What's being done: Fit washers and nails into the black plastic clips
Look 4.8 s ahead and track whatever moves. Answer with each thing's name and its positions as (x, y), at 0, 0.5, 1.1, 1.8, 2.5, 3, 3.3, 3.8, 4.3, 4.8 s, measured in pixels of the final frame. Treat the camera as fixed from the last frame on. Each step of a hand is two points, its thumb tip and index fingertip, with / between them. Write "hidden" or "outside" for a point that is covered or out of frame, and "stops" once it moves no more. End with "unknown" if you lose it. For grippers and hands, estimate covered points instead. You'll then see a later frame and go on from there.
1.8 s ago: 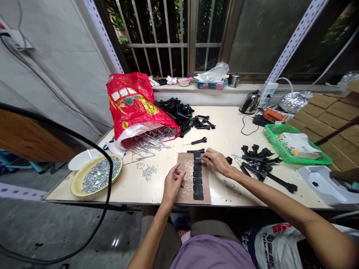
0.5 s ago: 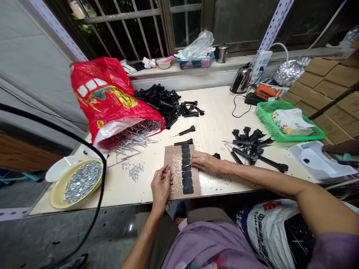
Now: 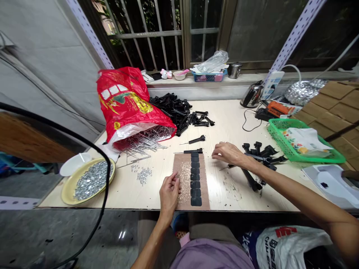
black plastic clip with nail: (225, 156) hidden hidden (234, 162) stops
black plastic clip with nail: (193, 152) (190, 148) (190, 147) (183, 162) (174, 165) (178, 169) (183, 168) (183, 168) (184, 171) (199, 168)
left hand: (179, 179)/(178, 172) (140, 176)/(143, 171) (144, 170)/(148, 170) (147, 171)/(150, 173) (150, 165)/(152, 165) (156, 169)/(157, 166) (158, 170)/(159, 167) (159, 170)/(160, 167) (164, 170)/(165, 167) (178, 167)/(178, 164)
right hand: (212, 157)/(213, 158) (180, 150)/(182, 150) (180, 147)/(178, 147) (175, 163)/(168, 162) (165, 169)/(156, 166) (166, 170)/(164, 169) (166, 170)/(166, 169) (168, 171)/(167, 169) (171, 170)/(172, 174) (185, 169)/(185, 169)

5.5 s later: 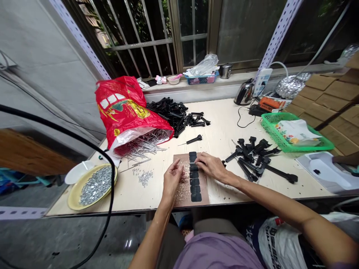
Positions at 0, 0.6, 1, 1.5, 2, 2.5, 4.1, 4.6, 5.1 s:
black plastic clip with nail: (206, 164) (211, 158) (214, 159) (208, 165) (207, 166) (208, 166) (212, 171) (216, 171) (218, 170)
left hand: (183, 166)/(181, 160) (181, 171)/(178, 164) (179, 169)/(177, 164) (181, 168)/(182, 169) (183, 165)/(182, 165) (186, 167)/(186, 165) (192, 170)/(192, 170) (183, 168)/(182, 162) (182, 168)/(180, 162)
right hand: (197, 162)/(195, 163) (201, 165)/(200, 169) (203, 158)/(201, 159) (199, 165)/(195, 164) (194, 167)/(190, 166) (196, 167)/(194, 167) (198, 172)/(197, 172) (203, 172)/(203, 176) unknown

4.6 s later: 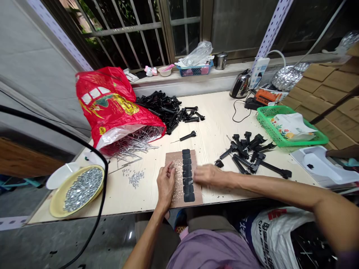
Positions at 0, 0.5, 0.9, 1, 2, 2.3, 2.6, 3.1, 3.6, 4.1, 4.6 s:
black plastic clip with nail: (210, 170) (212, 168) (213, 167) (223, 161) hidden hidden hidden hidden hidden hidden hidden
black plastic clip with nail: (187, 136) (187, 136) (187, 136) (187, 136) (187, 144) (174, 158) (178, 162) (183, 161) (187, 162) (189, 163) (191, 165)
left hand: (175, 169)/(174, 161) (174, 168)/(172, 161) (173, 169)/(172, 162) (173, 168)/(172, 162) (139, 174)/(143, 175) (145, 166)/(147, 167) (153, 164)/(155, 163) (154, 164)/(155, 164) (161, 164)/(161, 162) (165, 163)/(165, 161) (168, 164)/(168, 162)

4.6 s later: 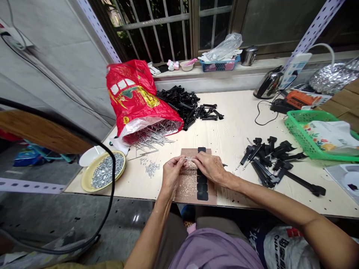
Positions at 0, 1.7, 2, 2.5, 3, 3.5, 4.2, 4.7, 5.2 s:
black plastic clip with nail: (208, 163) (225, 162) (222, 166) (228, 179) hidden hidden hidden hidden hidden
bunch of black clips with nails: (266, 158) (266, 158) (266, 158) (266, 158) (271, 154) (268, 150) (265, 145) (280, 128) hidden
left hand: (186, 159)/(186, 157) (189, 163)/(183, 154) (190, 163)/(183, 155) (192, 162)/(186, 153) (268, 150)/(246, 146) (263, 142)/(255, 141) (269, 137)/(263, 136) (278, 125)/(273, 124) unknown
right hand: (194, 161)/(196, 161) (208, 160)/(210, 168) (208, 165)/(209, 170) (216, 177)/(214, 178) (308, 152)/(306, 161) (268, 140)/(272, 141) (265, 136)/(262, 134) (278, 122)/(274, 123) unknown

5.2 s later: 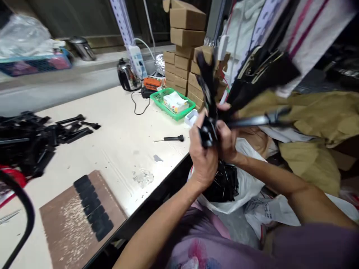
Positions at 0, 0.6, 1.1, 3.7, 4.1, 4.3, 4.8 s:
bunch of black clips with nails: (214, 120) (225, 190) (225, 190) hidden hidden hidden hidden
long black plastic clip with nail: (173, 138) (175, 140) (242, 128) hidden hidden hidden hidden
large pile of black plastic clips: (31, 138) (31, 138) (31, 138) (44, 157) (57, 156) (44, 150) (32, 155)
right hand: (216, 125)/(211, 114) (185, 144)/(180, 142) (240, 136)/(237, 127) outside (11, 143)/(13, 137) (35, 125)/(34, 120) (111, 153)/(105, 151)

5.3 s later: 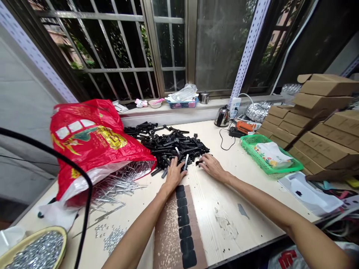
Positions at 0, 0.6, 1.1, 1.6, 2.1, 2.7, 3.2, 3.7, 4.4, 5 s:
handful of black plastic clips: hidden (206, 162) (207, 164) (183, 177) (158, 222) (179, 164) (175, 167) (183, 151) (171, 177) (87, 253)
left hand: (186, 171)/(185, 161) (199, 160)/(200, 152) (186, 171)/(187, 169) (183, 188)/(183, 180) (155, 204)/(161, 214) (155, 175)/(159, 172) (172, 175)/(174, 175) (166, 172)/(169, 168) (174, 186)/(170, 175) (102, 244)/(104, 229)
right hand: (200, 163)/(199, 161) (213, 161)/(204, 158) (208, 168)/(205, 166) (179, 178)/(181, 181) (165, 219)/(156, 207) (179, 172)/(180, 170) (169, 171)/(171, 176) (178, 157)/(180, 158) (168, 184)/(167, 181) (131, 194)/(133, 195)

